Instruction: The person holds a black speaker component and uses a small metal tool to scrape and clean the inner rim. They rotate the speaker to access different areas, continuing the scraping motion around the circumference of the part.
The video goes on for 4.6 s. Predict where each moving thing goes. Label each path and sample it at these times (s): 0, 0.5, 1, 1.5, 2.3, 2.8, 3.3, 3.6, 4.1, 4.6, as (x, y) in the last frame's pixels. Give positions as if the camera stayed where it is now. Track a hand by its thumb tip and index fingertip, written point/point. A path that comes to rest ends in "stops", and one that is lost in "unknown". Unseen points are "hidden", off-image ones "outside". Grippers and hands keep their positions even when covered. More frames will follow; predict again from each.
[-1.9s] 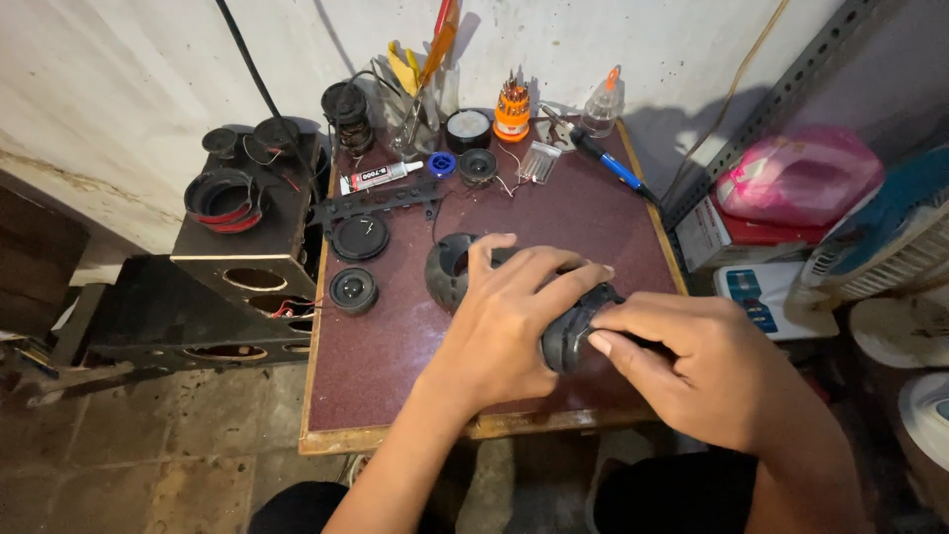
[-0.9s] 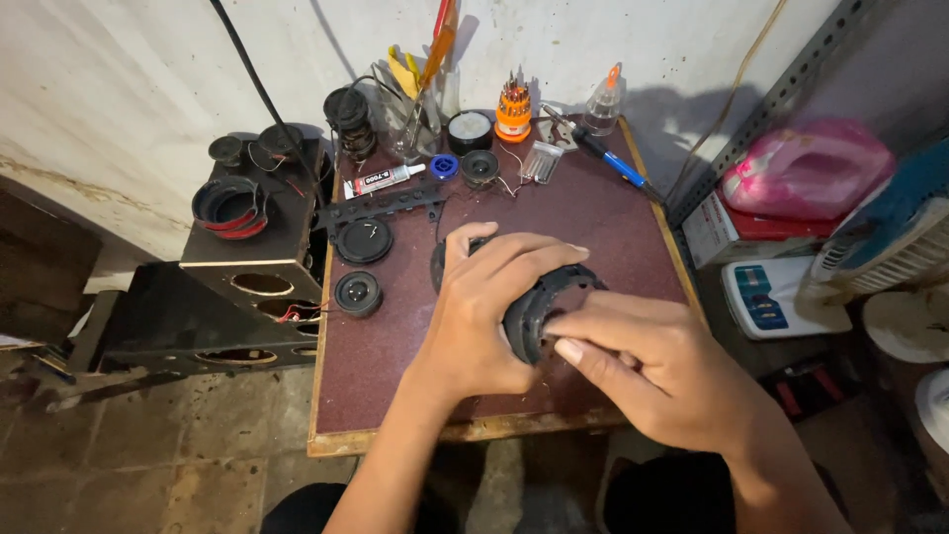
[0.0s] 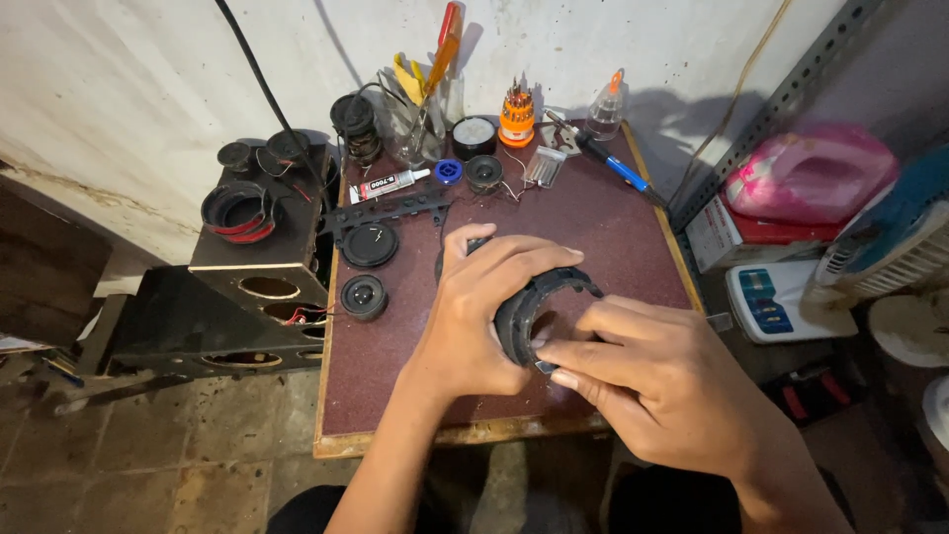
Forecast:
thin metal cutter blade: (546, 365) (543, 364) (547, 364) (544, 367) (604, 373) (604, 368) (599, 362) (607, 366) (606, 365) hidden
left hand: (547, 323)/(576, 267) (557, 316)/(575, 267) (557, 320)/(576, 267) (558, 324)/(580, 273) (547, 338)/(581, 271) (555, 335)/(582, 271) (552, 338)/(579, 270) (566, 333)/(587, 281) (557, 339)/(584, 274) (560, 331)/(581, 273)
right hand: (562, 366)/(535, 354) (556, 366)/(535, 359) (562, 371)/(540, 353) (557, 368)/(558, 374) (549, 361)/(555, 372) (549, 354)/(563, 375) (541, 356)/(548, 373) (552, 362)/(559, 381) (547, 360)/(551, 375) (541, 357)/(541, 369)

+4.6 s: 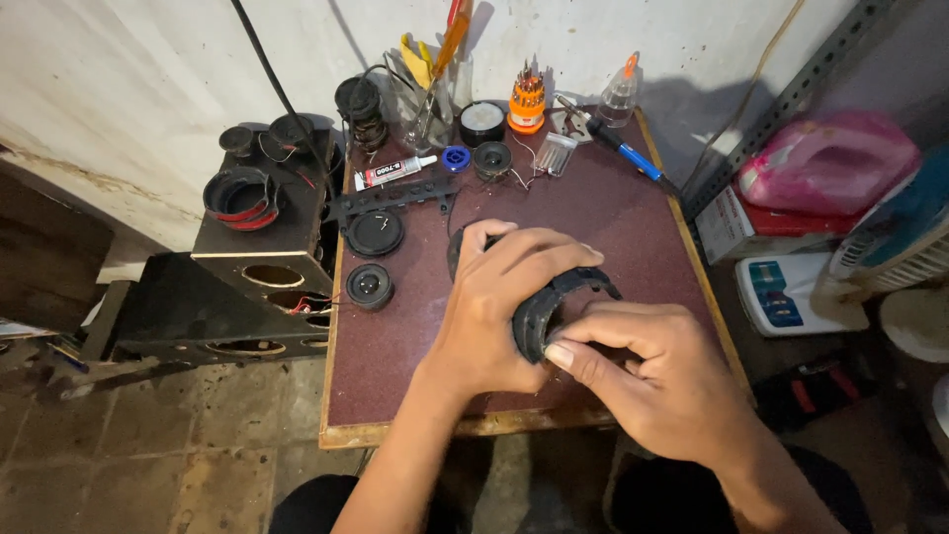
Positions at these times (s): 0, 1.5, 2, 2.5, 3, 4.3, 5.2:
left hand: (575, 324)/(598, 264) (574, 326)/(590, 255) (570, 324)/(590, 252) (581, 329)/(590, 252) (573, 325)/(591, 256) (571, 324)/(585, 246) (573, 317)/(596, 254)
right hand: (554, 351)/(553, 362) (558, 341)/(565, 374) (556, 344)/(561, 353) (557, 338)/(571, 373) (561, 339)/(577, 374) (556, 339)/(566, 345) (557, 342)/(582, 366)

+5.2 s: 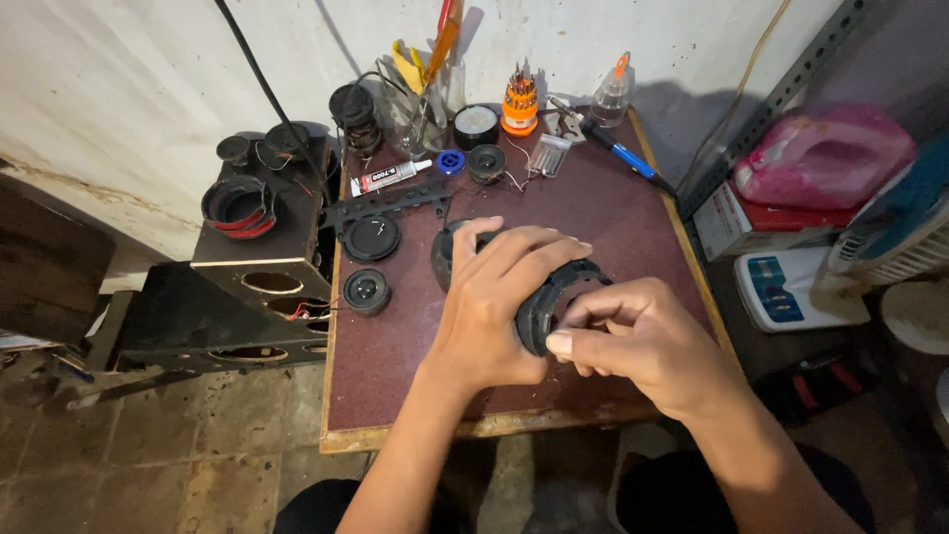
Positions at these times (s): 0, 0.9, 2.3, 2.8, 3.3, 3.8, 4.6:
thin metal cutter blade: hidden hidden hidden (553, 345) (626, 342) (617, 343) (614, 335)
right hand: (551, 342)/(576, 365) (555, 336)/(568, 357) (564, 330)/(579, 356) (561, 339)/(555, 357) (548, 345)/(544, 332) (551, 332)/(544, 335) (563, 331)/(561, 341)

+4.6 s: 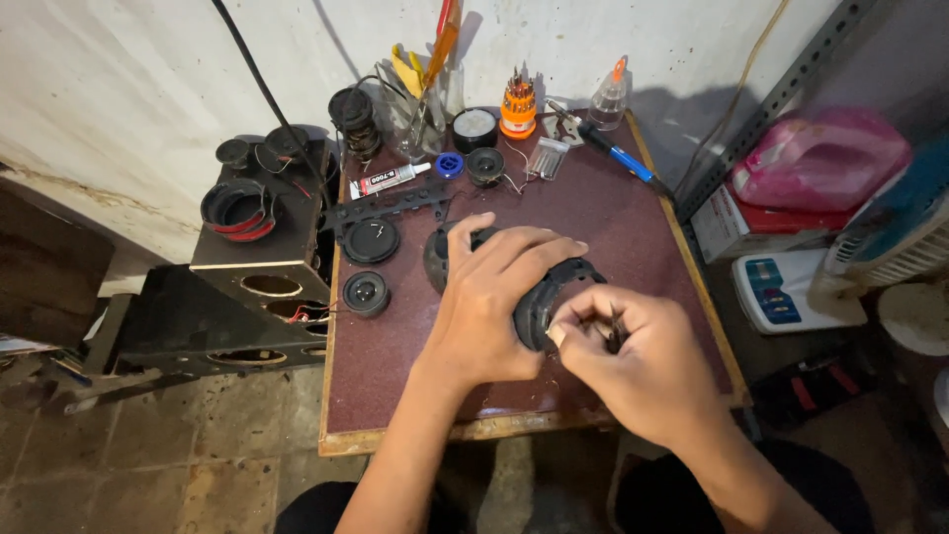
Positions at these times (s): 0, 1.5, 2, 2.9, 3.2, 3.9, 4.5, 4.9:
black plastic speaker housing: (538, 297) (523, 289) (532, 296) (539, 296) (537, 296) (513, 286) stops
thin metal cutter blade: (614, 335) (618, 342) (609, 344) (617, 322) (609, 352) (571, 346) (531, 339) (532, 344)
left hand: (556, 327)/(580, 253) (547, 318)/(567, 248) (558, 315)/(576, 255) (549, 327)/(581, 258) (548, 322)/(579, 255) (533, 319)/(561, 244) (548, 314)/(562, 248) (547, 311)/(567, 255)
right hand: (562, 331)/(561, 342) (548, 329)/(540, 323) (550, 332)/(549, 338) (560, 326)/(558, 340) (559, 322)/(561, 329) (596, 315)/(568, 340) (546, 343)/(540, 338) (547, 345)/(537, 343)

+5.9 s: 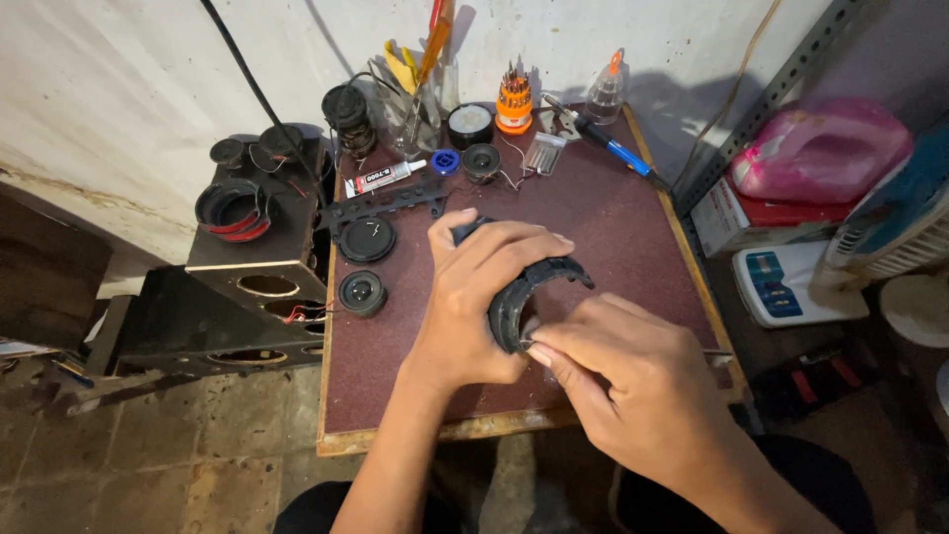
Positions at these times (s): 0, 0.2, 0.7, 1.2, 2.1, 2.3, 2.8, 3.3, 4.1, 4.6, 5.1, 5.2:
thin metal cutter blade: (526, 344) (527, 345) (531, 342) (533, 339) (597, 344) (595, 343) (593, 348) (596, 351) (600, 353) (597, 351) hidden hidden

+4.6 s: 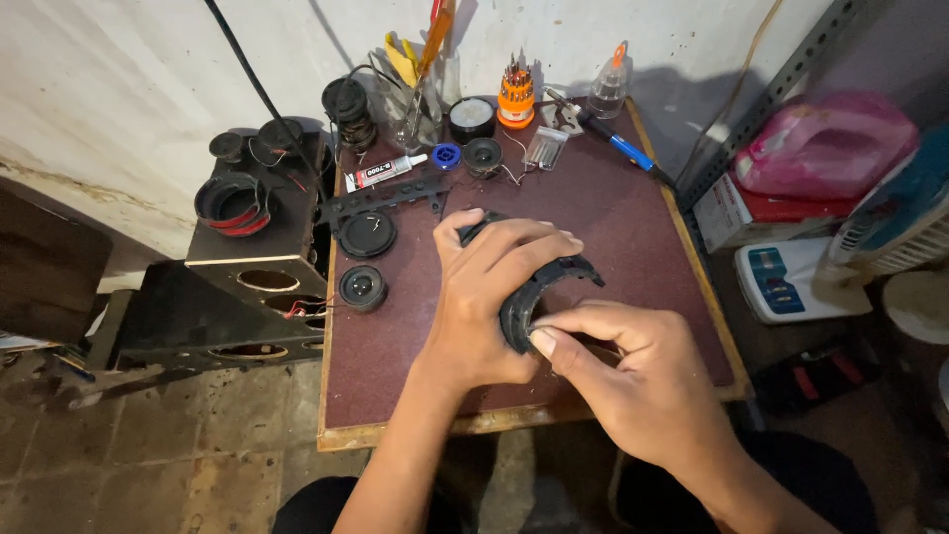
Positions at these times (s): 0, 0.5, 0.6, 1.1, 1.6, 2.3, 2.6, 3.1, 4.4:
thin metal cutter blade: (599, 347) hidden hidden hidden (541, 341) (616, 346) (611, 345) stops
right hand: (543, 341)/(531, 339) (545, 333)/(545, 342) (545, 331)/(550, 349) (545, 329)/(552, 350) (553, 335)/(539, 339) (548, 337)/(537, 345) (548, 335)/(540, 346) (549, 330)/(544, 340) (547, 335)/(538, 349)

